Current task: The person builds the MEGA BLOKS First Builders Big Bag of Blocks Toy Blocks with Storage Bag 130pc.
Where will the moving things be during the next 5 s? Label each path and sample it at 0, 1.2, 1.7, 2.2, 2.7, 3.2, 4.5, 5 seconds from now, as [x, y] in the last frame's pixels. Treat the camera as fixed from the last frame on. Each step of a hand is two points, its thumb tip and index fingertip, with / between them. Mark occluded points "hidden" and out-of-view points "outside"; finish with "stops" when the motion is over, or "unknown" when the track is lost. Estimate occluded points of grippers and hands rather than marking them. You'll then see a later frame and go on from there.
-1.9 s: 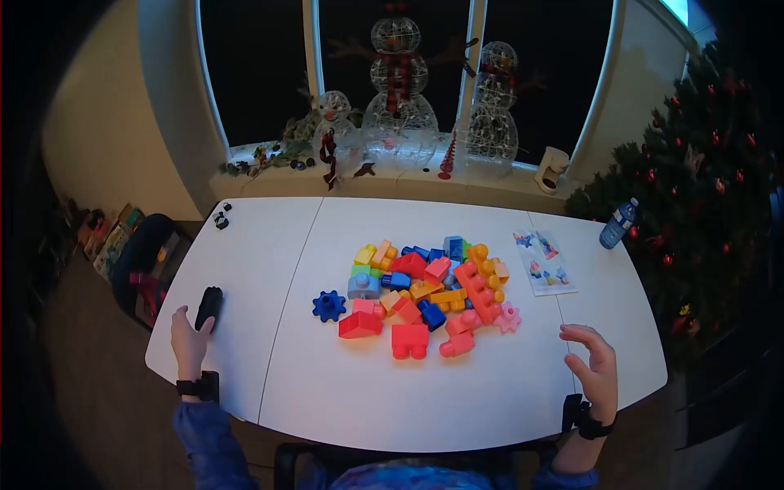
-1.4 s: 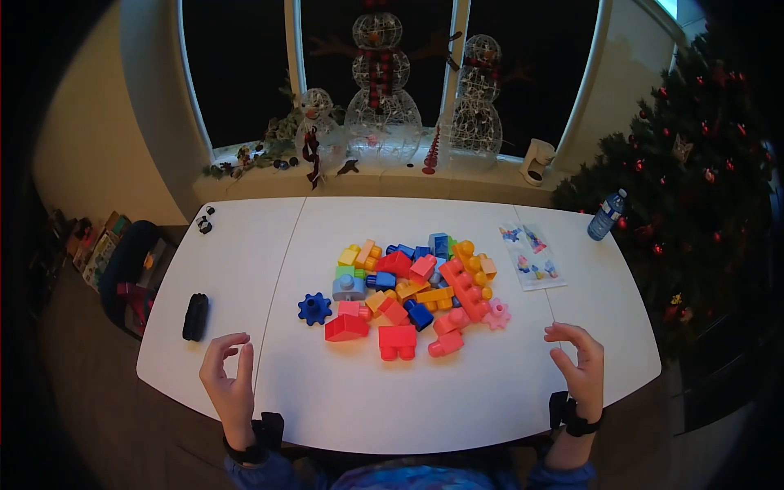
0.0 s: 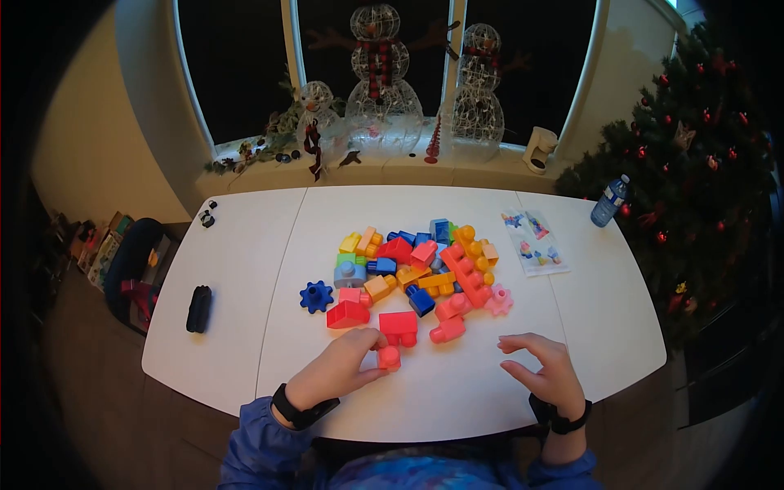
pink single-stud block: [448, 331] [444, 341] [409, 364] stops
pink single-stud block: [424, 254] [424, 254] [424, 254] [424, 254] [419, 253] [450, 340] [430, 364] [429, 362]
left hand: [386, 371]/[384, 347] [391, 375]/[391, 356] [390, 376]/[394, 350] [395, 379]/[394, 348] [391, 385]/[390, 354] [398, 381]/[397, 350] [334, 297]/[348, 285] [334, 296]/[344, 276]
right hand: [503, 366]/[504, 340] [453, 352]/[443, 336] [417, 379]/[412, 356] [438, 289]/[438, 263] [434, 260]/[423, 243] [457, 353]/[455, 331] [438, 374]/[440, 350] [446, 364]/[446, 336]

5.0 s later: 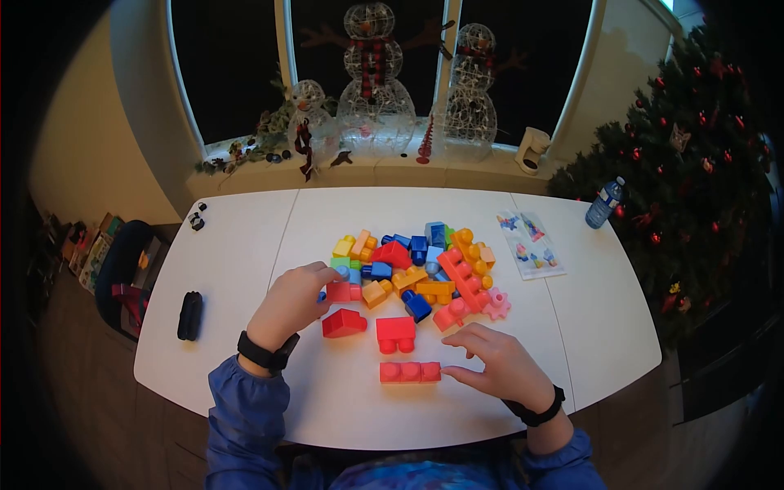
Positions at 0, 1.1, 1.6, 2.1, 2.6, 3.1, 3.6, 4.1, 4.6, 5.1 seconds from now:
pink single-stud block: [390, 372] [390, 372] [411, 372] [412, 366] stops
pink single-stud block: [410, 372] [410, 372] [431, 373] [433, 366] stops
pink single-stud block: [430, 371] [454, 370] stops
pink single-stud block: [343, 292] [391, 372] [392, 373] [393, 367] stops
red sloped block: [343, 323] [343, 323] [343, 323] [343, 323] [345, 321] [403, 355] [387, 384] stops
red two-stud block: [396, 333] [396, 333] [396, 333] [396, 333] [396, 333] [396, 333] [396, 333] [396, 333] [396, 334] [393, 316]
left hand: [329, 303]/[339, 282] [398, 387]/[399, 359] [402, 384]/[405, 360] [388, 361]/[380, 331] [337, 336]/[336, 314] [384, 365]/[392, 349] [383, 401]/[386, 370] [372, 398]/[372, 379] [381, 349]/[395, 318] [386, 339]/[391, 299]
right hand: [447, 373]/[447, 344] [456, 381]/[459, 364] [442, 383]/[442, 364] [446, 376]/[450, 346] [447, 371]/[452, 342] [423, 351]/[414, 338] [413, 395]/[406, 377] [438, 388]/[438, 372] [450, 379]/[453, 364] [454, 368]/[453, 348]

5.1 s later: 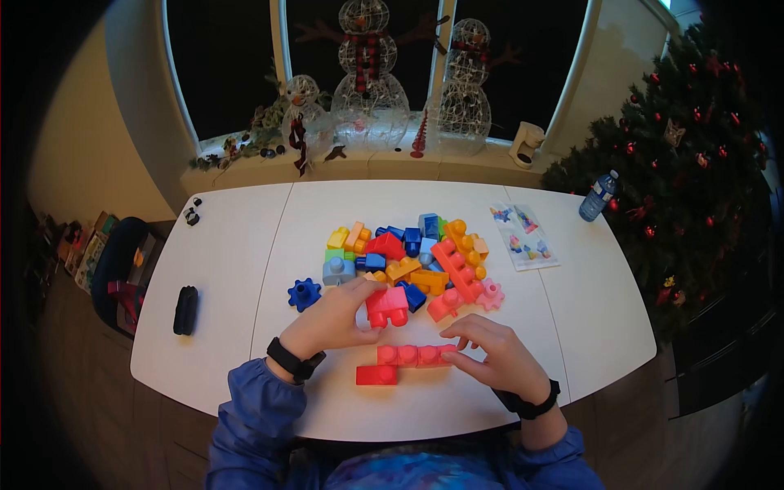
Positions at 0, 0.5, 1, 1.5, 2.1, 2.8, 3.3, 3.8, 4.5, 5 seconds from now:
red two-stud block: [387, 306] [420, 338] [423, 382] [418, 374] stops
red sloped block: [385, 246] [385, 246] [385, 246] [385, 246] [385, 246] [391, 247] [412, 321] [469, 365] [455, 374] [454, 371]
left hand: [380, 329]/[385, 289] [406, 359]/[405, 309] [393, 392]/[397, 345] [394, 390]/[399, 346] [364, 322]/[356, 306] [381, 254]/[388, 238] [396, 338]/[398, 305] [396, 389]/[391, 332] [395, 393]/[397, 342] [395, 391]/[397, 344]
right hand: [448, 357]/[447, 337] [432, 354]/[432, 330] [433, 394]/[427, 375] [428, 386]/[425, 366] [450, 324]/[455, 306] [447, 328]/[448, 311] [429, 341]/[431, 303] [476, 376]/[474, 353] [446, 388]/[434, 335] [446, 389]/[430, 336]

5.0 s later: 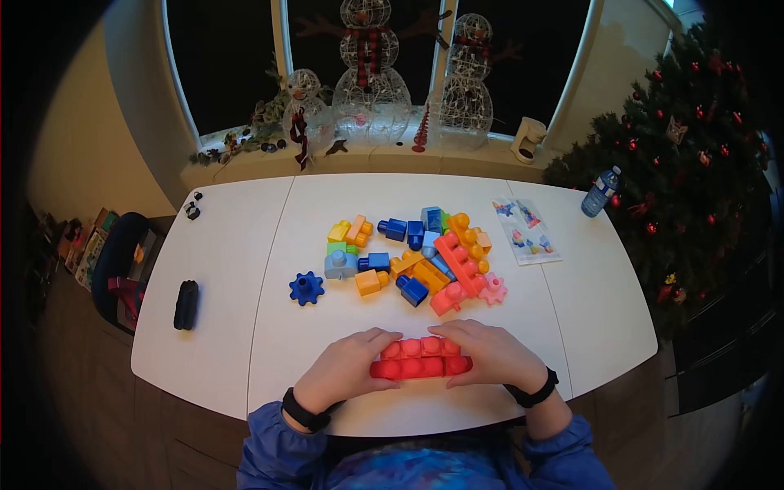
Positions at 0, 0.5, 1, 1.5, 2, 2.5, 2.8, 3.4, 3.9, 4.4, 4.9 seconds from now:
long yellow four-stud block: [470, 243] [470, 243] [470, 243] [470, 243] [470, 243] [470, 243] [470, 243] [478, 235] [433, 314] [422, 342] [420, 344]
left hand: [398, 385]/[400, 338] [399, 384]/[403, 341] [399, 382]/[404, 342] [402, 381]/[402, 342] [402, 381]/[403, 341] [402, 375]/[392, 328] [390, 364]/[384, 332] [382, 360]/[377, 328] [374, 342]/[364, 288] [389, 357]/[389, 331] [387, 358]/[387, 337]
right hand: [449, 383]/[433, 330] [448, 379]/[437, 335] [446, 376]/[435, 337] [445, 379]/[435, 338] [446, 380]/[435, 339] [456, 330]/[462, 299] [485, 271]/[492, 263] [491, 260]/[497, 253] [476, 324]/[468, 305] [460, 348]/[451, 329] [459, 350]/[449, 333]

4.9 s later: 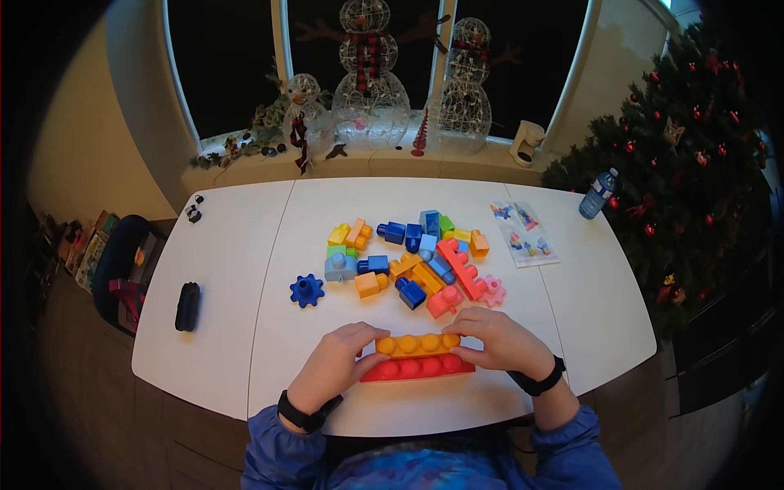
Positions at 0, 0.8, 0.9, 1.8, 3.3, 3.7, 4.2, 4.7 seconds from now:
red sloped block: [382, 371] [382, 371] [382, 371] [382, 371] [382, 371] [368, 362] stops
long pink four-stud block: [461, 268] [460, 268] [460, 269] [421, 355] [419, 366] [419, 361] stops
left hand: [386, 358]/[386, 337] [383, 359]/[378, 332] [380, 357]/[375, 332] [390, 375]/[389, 336] [391, 383]/[385, 331] [388, 374]/[387, 332] stops
right hand: [457, 350]/[447, 333] [471, 290]/[481, 267] [468, 285]/[479, 265] [453, 363]/[434, 339] [452, 374]/[452, 328] stops

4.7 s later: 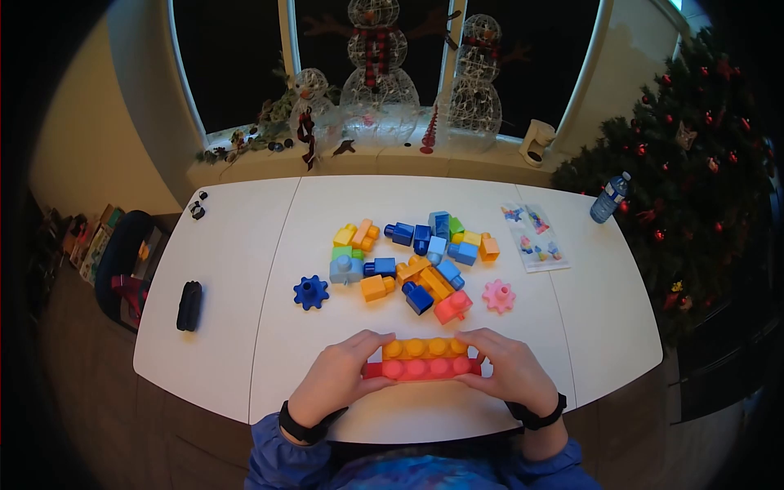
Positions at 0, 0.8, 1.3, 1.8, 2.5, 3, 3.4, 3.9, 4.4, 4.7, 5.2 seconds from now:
long yellow four-stud block: [425, 348] [425, 348] [425, 348] [425, 348] [425, 348] [426, 349] [427, 349] [428, 347] [444, 346] [436, 347] [437, 346]
long pink four-stud block: [426, 367] [426, 367] [426, 367] [426, 367] [426, 367] [427, 370] [427, 372] [427, 368] [408, 369] [432, 367] [433, 367]
yellow-orange single-stud block: [376, 288] [380, 287] [371, 300] [392, 343] [394, 348] [393, 350] [394, 350] [394, 346] stops
yellow two-stud block: [434, 283] [434, 283] [434, 283] [434, 283] [434, 283] [432, 287] [433, 288] [429, 314] [422, 350] [418, 357] [418, 357]
small pink block: [452, 307] [452, 307] [452, 307] [452, 307] [452, 307] [452, 307] [459, 312] [462, 322] [468, 321] stops
left hand: [394, 382]/[393, 338] [382, 306]/[377, 284] [372, 317]/[364, 296] [382, 362]/[382, 333] [393, 382]/[404, 330] [392, 379]/[401, 334] [394, 387]/[400, 322] [394, 387]/[397, 320] [396, 389]/[394, 329] [396, 390]/[393, 330] [401, 385]/[394, 330]
right hand: [459, 379]/[459, 339] [460, 377]/[459, 338] [459, 378]/[461, 341] [460, 378]/[460, 338] [461, 375]/[459, 336] [447, 289]/[424, 280] [447, 290]/[427, 277] [437, 292]/[430, 282] [430, 375]/[422, 325] [422, 380]/[416, 333] [420, 306]/[418, 273]

